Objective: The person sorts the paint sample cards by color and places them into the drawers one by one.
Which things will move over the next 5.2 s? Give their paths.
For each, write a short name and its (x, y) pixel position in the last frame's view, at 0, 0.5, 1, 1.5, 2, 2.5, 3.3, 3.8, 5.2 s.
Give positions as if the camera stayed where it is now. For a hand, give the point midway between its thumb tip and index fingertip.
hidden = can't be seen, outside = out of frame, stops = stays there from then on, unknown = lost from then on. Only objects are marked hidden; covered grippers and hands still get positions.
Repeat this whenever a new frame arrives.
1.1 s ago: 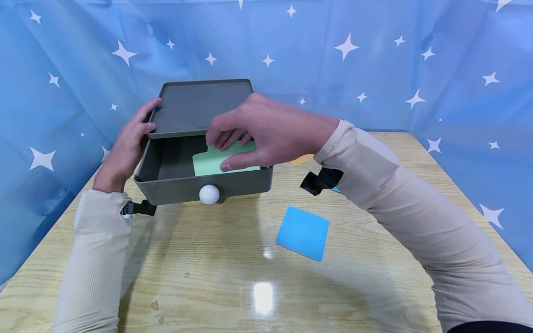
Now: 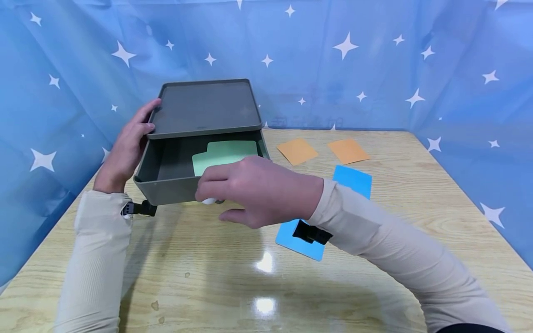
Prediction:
dark gray drawer with white knob: (202, 176) (203, 177) (202, 176) (203, 168) (203, 162) (204, 159) (204, 156) (205, 152) (206, 148)
right hand: (218, 211) (216, 199) (213, 196) (212, 185) (212, 175) (212, 173) (210, 166) (212, 157) (217, 160)

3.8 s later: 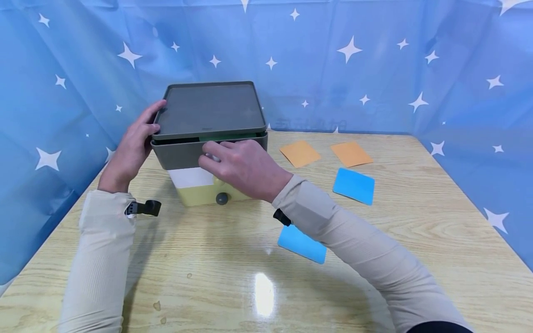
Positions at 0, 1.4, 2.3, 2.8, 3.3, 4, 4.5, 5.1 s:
white drawer with yellow-green knob: (195, 177) (195, 177) (195, 177) (215, 174) (215, 174) (216, 178) (216, 180) (214, 185)
right hand: (217, 158) (222, 161) (230, 186) (222, 192) (221, 186) (222, 194) (220, 197) (219, 205)

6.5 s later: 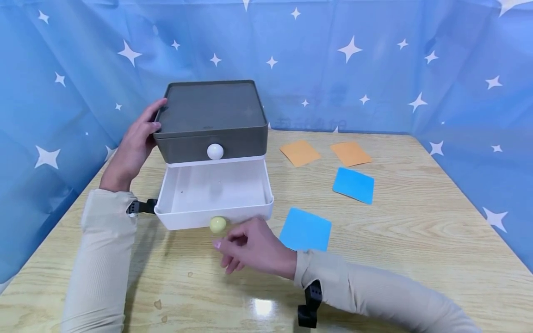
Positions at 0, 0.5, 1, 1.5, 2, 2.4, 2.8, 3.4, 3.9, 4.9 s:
blue paint sample card: (306, 232) (306, 232) (303, 234) (303, 236) (304, 229) (308, 209) (307, 189) (275, 187) (248, 191) (234, 188)
right hand: (222, 256) (277, 257) (305, 234) (305, 238) (307, 232) (311, 214) (308, 194) (276, 193) (252, 200) (235, 192)

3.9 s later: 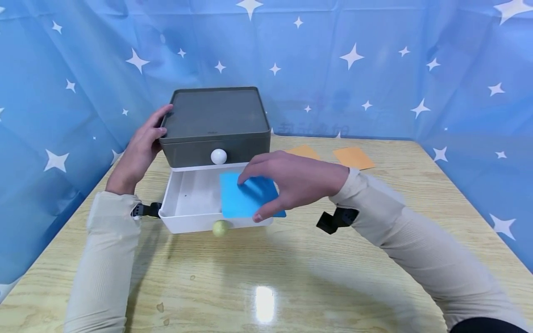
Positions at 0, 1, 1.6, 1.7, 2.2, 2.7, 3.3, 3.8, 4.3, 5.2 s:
blue paint sample card: (251, 195) (236, 191) (234, 196) stops
right hand: (254, 203) (238, 196) (249, 192) (255, 190) (316, 168) (347, 175) (355, 190) (355, 190) (353, 192) (346, 189)

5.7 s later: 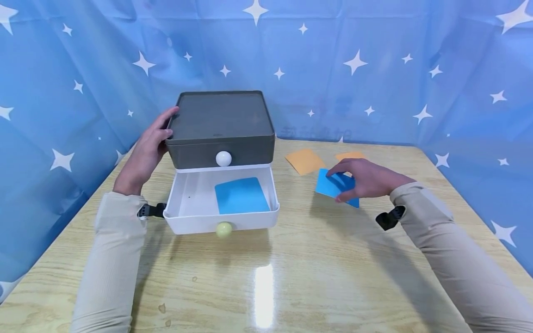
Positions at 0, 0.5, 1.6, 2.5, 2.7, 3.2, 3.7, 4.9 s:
blue paint sample card: (338, 188) (323, 181) (313, 182) (285, 192) (280, 193) (266, 195) (249, 196) (239, 193)
right hand: (337, 188) (323, 184) (312, 187) (284, 199) (280, 202) (266, 203) (250, 202) (244, 203)

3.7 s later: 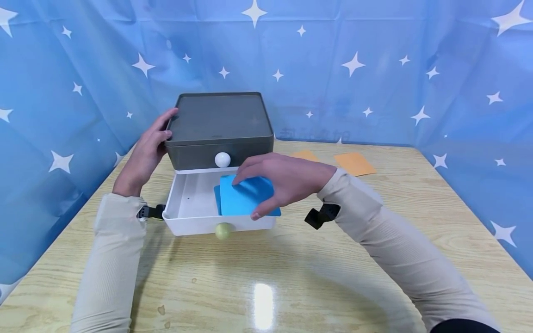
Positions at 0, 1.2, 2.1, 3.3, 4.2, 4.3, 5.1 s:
white drawer with yellow-green knob: (221, 203) (221, 203) (221, 203) (221, 198) (223, 182) stops
blue paint sample card: (248, 196) (238, 193) (238, 193) (238, 193) hidden hidden hidden
right hand: (249, 203) (243, 204) (228, 245) (228, 223) (233, 186) (234, 184) (231, 190)

